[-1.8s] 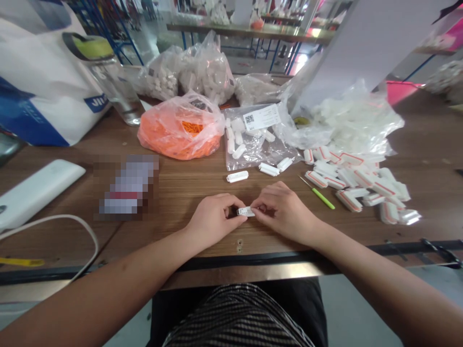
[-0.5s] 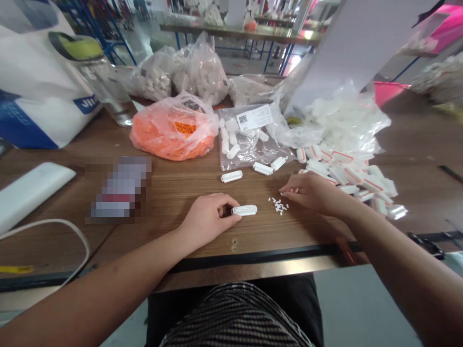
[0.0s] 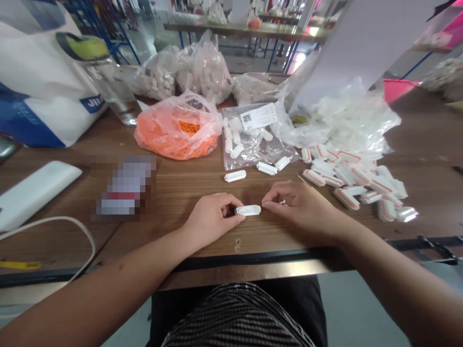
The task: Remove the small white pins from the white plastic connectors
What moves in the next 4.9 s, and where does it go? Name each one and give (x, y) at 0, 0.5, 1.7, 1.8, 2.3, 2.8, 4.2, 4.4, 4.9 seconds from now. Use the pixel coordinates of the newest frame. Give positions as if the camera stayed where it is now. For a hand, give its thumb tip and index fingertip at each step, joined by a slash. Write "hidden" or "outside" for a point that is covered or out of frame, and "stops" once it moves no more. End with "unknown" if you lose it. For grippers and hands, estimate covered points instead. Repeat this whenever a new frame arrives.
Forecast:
right hand: (266, 202)/(266, 208) (253, 208)/(252, 214) (279, 196)/(276, 200) (277, 197)/(277, 202) (275, 194)/(276, 202) (275, 195)/(275, 199) (277, 198)/(277, 204) (276, 193)/(279, 201) (279, 198)/(277, 204)

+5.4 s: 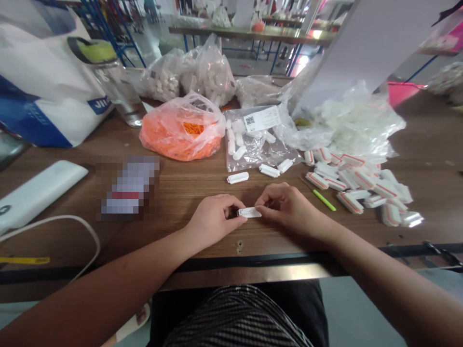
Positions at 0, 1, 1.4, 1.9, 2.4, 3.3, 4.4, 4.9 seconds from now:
right hand: (258, 208)/(259, 214) (290, 204)/(290, 209) (281, 201)/(281, 206) (257, 210)/(259, 215) (259, 212)/(256, 217) (288, 204)/(288, 210) (262, 208)/(264, 216) (264, 210)/(260, 215)

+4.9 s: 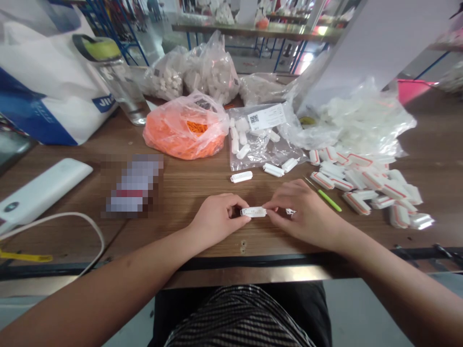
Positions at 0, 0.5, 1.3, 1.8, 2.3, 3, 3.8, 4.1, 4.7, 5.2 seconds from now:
right hand: (268, 210)/(264, 215) (292, 200)/(290, 203) (293, 200)/(290, 205) (270, 204)/(271, 209) (260, 209)/(261, 215) (265, 210)/(260, 214) (301, 209)/(297, 213) (296, 204)/(297, 209) (264, 208)/(266, 213) (264, 208)/(264, 213)

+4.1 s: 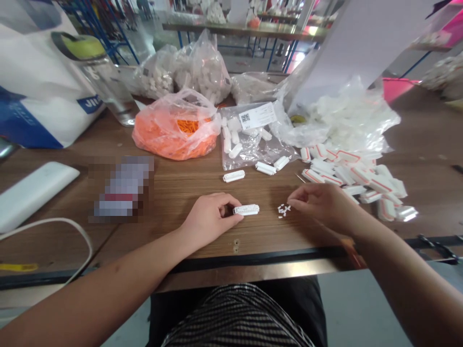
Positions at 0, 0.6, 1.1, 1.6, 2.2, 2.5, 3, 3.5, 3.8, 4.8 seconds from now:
right hand: (288, 201)/(289, 207) (256, 207)/(258, 212) (256, 207)/(256, 212) (254, 208)/(257, 214) (261, 211)/(252, 211) (257, 218)/(252, 216) (286, 202)/(284, 207) (285, 202)/(283, 208) (285, 204)/(288, 215) (282, 195)/(279, 202)

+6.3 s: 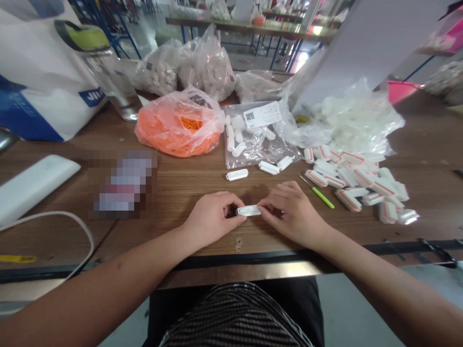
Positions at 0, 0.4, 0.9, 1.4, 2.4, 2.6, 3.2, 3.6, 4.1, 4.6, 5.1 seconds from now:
right hand: (260, 206)/(262, 212) (261, 212)/(259, 217) (293, 205)/(291, 211) (279, 202)/(280, 210) (282, 202)/(278, 207) (294, 207)/(292, 212) (297, 205)/(298, 213) (295, 209)/(295, 216) (299, 214)/(299, 220) (262, 207)/(263, 213) (263, 206)/(265, 217)

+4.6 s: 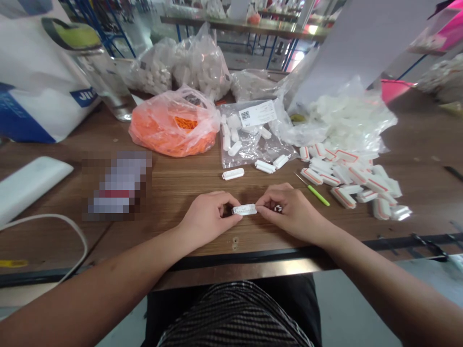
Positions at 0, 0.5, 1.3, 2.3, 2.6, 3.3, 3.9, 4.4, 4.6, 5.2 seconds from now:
right hand: (257, 206)/(259, 212) (258, 205)/(261, 216) (284, 201)/(283, 208) (283, 207)/(286, 220) (285, 205)/(283, 212) (275, 205)/(277, 211) (256, 206)/(259, 216) (255, 217)/(245, 210) (256, 216)/(244, 209) (309, 190)/(311, 192)

